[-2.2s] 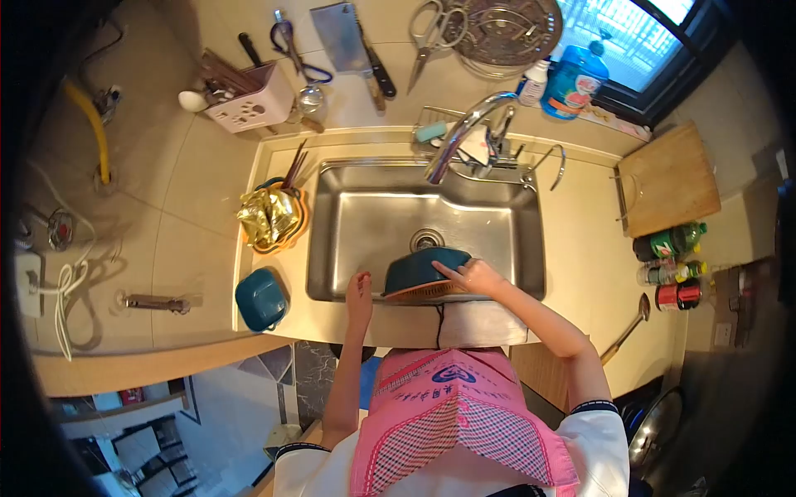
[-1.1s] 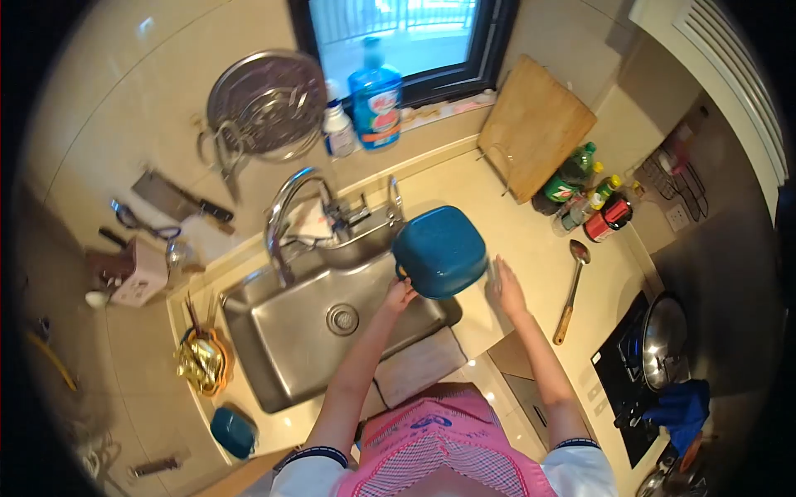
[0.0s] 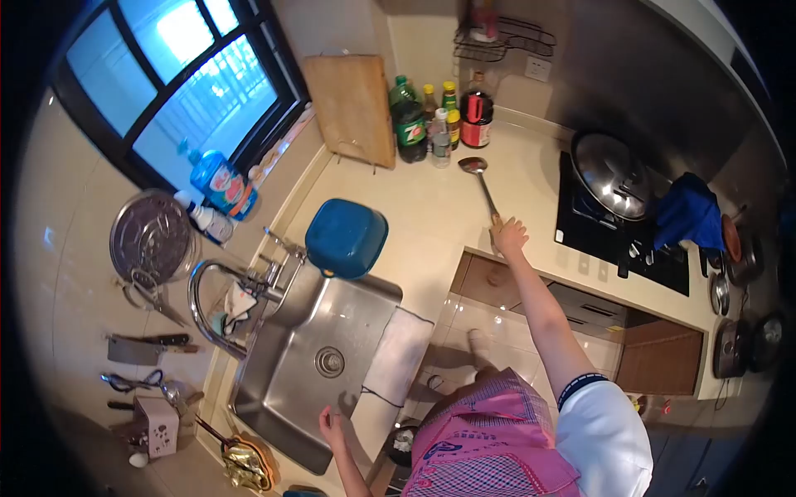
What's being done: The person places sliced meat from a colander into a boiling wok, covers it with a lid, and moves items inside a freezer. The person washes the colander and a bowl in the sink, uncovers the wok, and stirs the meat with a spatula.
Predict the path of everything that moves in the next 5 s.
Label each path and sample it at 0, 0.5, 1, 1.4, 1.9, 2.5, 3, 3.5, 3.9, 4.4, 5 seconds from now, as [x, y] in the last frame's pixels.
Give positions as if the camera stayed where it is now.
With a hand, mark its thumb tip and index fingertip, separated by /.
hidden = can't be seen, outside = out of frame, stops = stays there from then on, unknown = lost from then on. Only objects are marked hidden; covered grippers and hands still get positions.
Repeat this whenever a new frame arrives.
metal spatula with wooden handle: [488, 199] [536, 209] [703, 256] [704, 268] [689, 231] [665, 191] [643, 174] [647, 194] [633, 188] [648, 183] [644, 190]
steel wok lid with black handle: [613, 175] [613, 175] [619, 178] [635, 157] [561, 120] [539, 156] [534, 142] stops
left hand: [336, 414]/[327, 408] [461, 218]/[459, 208] [635, 153]/[624, 153] [622, 124]/[620, 128] [530, 118]/[529, 126] [504, 156]/[506, 166] [502, 140]/[502, 148] [525, 118]/[518, 109] [708, 203]/[700, 179] [699, 236]/[689, 185] [706, 243]/[694, 206]
right hand: [494, 230]/[508, 219] [561, 261]/[564, 259] [689, 313]/[686, 305] [690, 311]/[686, 304] [691, 273]/[681, 265] [701, 228]/[689, 223] [667, 187]/[668, 186] [665, 191]/[663, 196] [649, 198]/[648, 196] [659, 211]/[659, 199] [661, 218]/[659, 208]

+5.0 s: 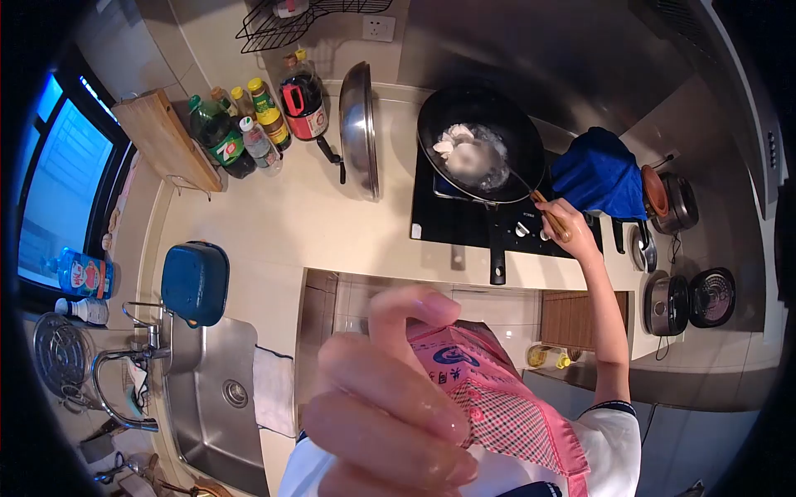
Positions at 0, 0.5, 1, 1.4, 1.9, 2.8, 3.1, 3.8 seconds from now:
metal spatula with wooden handle: [516, 180] [502, 176] [505, 151] [517, 177] [535, 182] [495, 174] [503, 174] [513, 167]
sliced meat pieces: [458, 147] [456, 149] [458, 149] [460, 159] [463, 160] stops
left hand: outside outside/[427, 486] outside outside/[381, 465] [488, 265]/[480, 256] [499, 277]/[493, 268] stops
right hand: [544, 218]/[540, 205] [528, 211]/[523, 197] [526, 186]/[518, 171] [542, 216]/[530, 202] [553, 220]/[551, 204] [512, 208]/[511, 192] [523, 211]/[519, 198] [532, 199]/[530, 184]

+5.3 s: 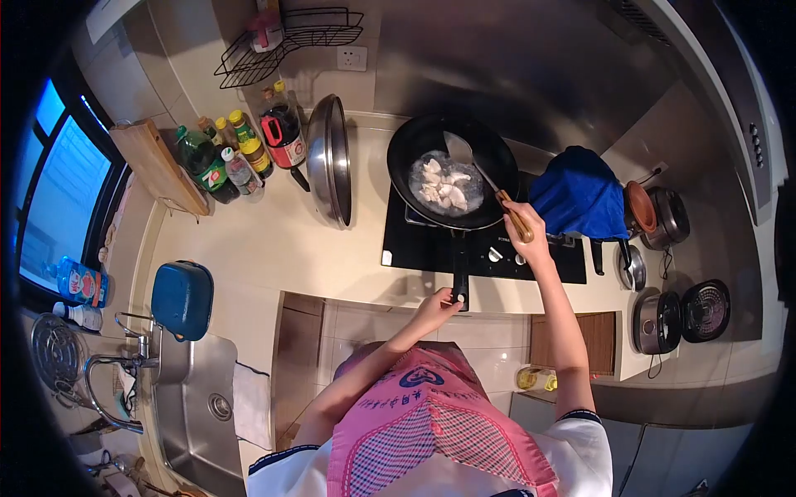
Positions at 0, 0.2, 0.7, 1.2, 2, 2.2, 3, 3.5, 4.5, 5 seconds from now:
metal spatula with wooden handle: [488, 180] [493, 189] [484, 200] [479, 196] [487, 185] [492, 195] [482, 214] [475, 207] [473, 213] [466, 220]
right hand: [508, 216]/[508, 204] [513, 224]/[512, 211] [502, 232]/[500, 219] [494, 228]/[490, 214] [510, 220]/[507, 206] [516, 234]/[514, 219] [501, 249]/[500, 234] [494, 243]/[491, 228] [489, 250]/[487, 240] [478, 258]/[476, 250]

